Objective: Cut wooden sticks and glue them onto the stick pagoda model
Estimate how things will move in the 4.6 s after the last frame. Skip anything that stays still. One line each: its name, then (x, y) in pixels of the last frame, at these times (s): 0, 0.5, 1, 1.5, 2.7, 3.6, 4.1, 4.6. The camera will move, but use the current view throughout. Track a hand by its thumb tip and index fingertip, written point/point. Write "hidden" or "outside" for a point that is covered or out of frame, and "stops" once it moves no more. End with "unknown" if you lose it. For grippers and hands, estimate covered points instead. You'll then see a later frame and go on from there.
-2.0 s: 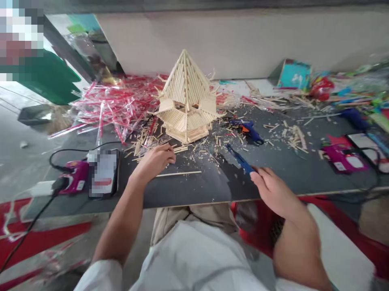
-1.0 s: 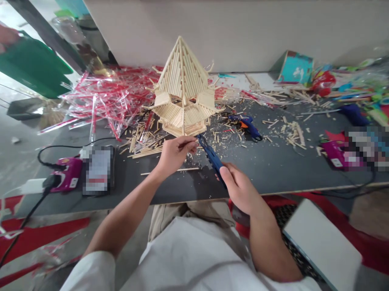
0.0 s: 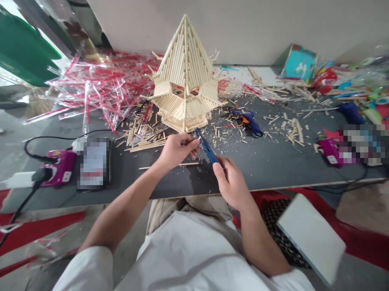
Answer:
left hand: (203, 141)/(199, 147) (200, 137)/(194, 145) (197, 138)/(193, 144) stops
right hand: (215, 163)/(211, 156) (215, 164)/(210, 157) (213, 164)/(209, 156) (215, 161)/(211, 167) (214, 163)/(211, 170) (215, 161)/(213, 171) (214, 160)/(212, 169) (215, 159)/(211, 168)

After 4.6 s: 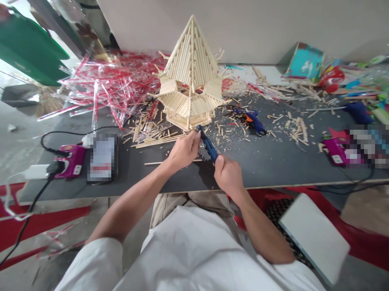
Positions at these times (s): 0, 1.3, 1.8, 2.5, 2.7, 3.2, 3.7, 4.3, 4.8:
blue cutting pliers: (210, 148) (211, 149) (252, 144) (260, 142) stops
short wooden stick piece: (199, 133) (198, 135) (202, 136) (206, 134) (202, 136) (200, 139) (201, 141) stops
left hand: (199, 136)/(197, 146) (199, 139)/(194, 149) (204, 138)/(201, 151) (208, 136)/(205, 148) (203, 136)/(201, 148) (201, 139)/(199, 150) (203, 149)/(202, 136) stops
right hand: (218, 156)/(214, 165) (219, 158)/(219, 165) (257, 153)/(262, 158) (208, 136)/(204, 133) (205, 133)/(201, 135) (200, 137)/(203, 141) (202, 138)/(204, 143) (202, 140)/(204, 144) (202, 137)/(204, 141)

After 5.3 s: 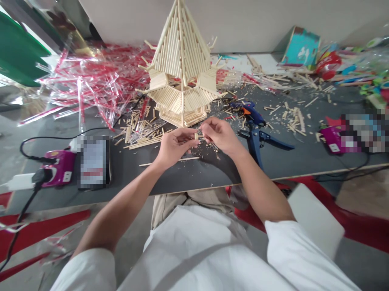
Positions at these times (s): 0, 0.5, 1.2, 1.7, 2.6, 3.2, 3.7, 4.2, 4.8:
blue hot glue gun: (250, 110) (248, 111) (239, 110) (227, 114) (223, 117) (224, 116) (225, 115) (234, 111) (239, 113)
right hand: (202, 126)/(203, 131) (242, 117)/(254, 114) (232, 122)/(236, 108) (220, 126)/(224, 113) (220, 128)/(221, 117) (220, 127)/(221, 116) (221, 126)/(222, 113) (225, 126)/(231, 112) (221, 126)/(225, 122)

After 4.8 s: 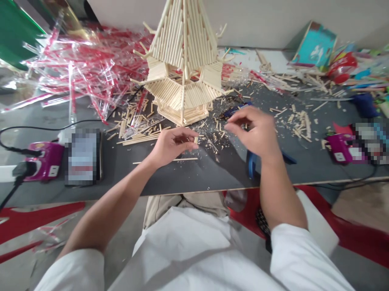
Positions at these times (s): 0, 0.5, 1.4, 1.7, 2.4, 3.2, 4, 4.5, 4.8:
left hand: (200, 147)/(197, 138) (202, 151)/(199, 140) (202, 151)/(200, 147) (202, 151)/(202, 145) (201, 149)/(203, 140) (198, 141)/(199, 140) (195, 141)/(196, 138) (194, 142)/(197, 141) (196, 142)/(197, 141)
right hand: (223, 127)/(228, 122) (197, 145)/(200, 135) (198, 151)/(200, 140) (199, 149)/(201, 139) (201, 149)/(205, 137) (203, 142)/(209, 132) (201, 140)/(202, 137) (202, 141)/(203, 142) (202, 141)/(203, 142)

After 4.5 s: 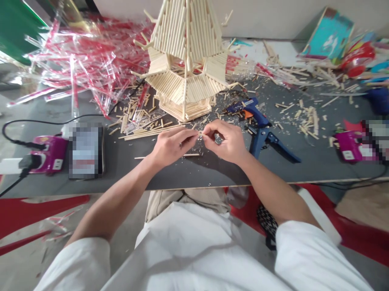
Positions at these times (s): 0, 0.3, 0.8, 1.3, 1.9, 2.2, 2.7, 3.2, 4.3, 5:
left hand: (195, 137)/(199, 136) (197, 137)/(199, 136) (194, 135)/(203, 127) (199, 142)/(205, 137) (201, 139)/(201, 138) (197, 132)/(195, 133) (195, 131)/(197, 129) (198, 138)/(200, 135) (198, 139)/(200, 138) (197, 139)/(200, 139)
right hand: (204, 136)/(204, 137) (204, 136)/(205, 138) (204, 134)/(206, 131) (201, 144)/(203, 141) (200, 142)/(204, 138) (203, 137)/(207, 135) (205, 135)/(208, 133) (201, 141)/(202, 133) (204, 137)/(204, 137) (207, 138)/(207, 138)

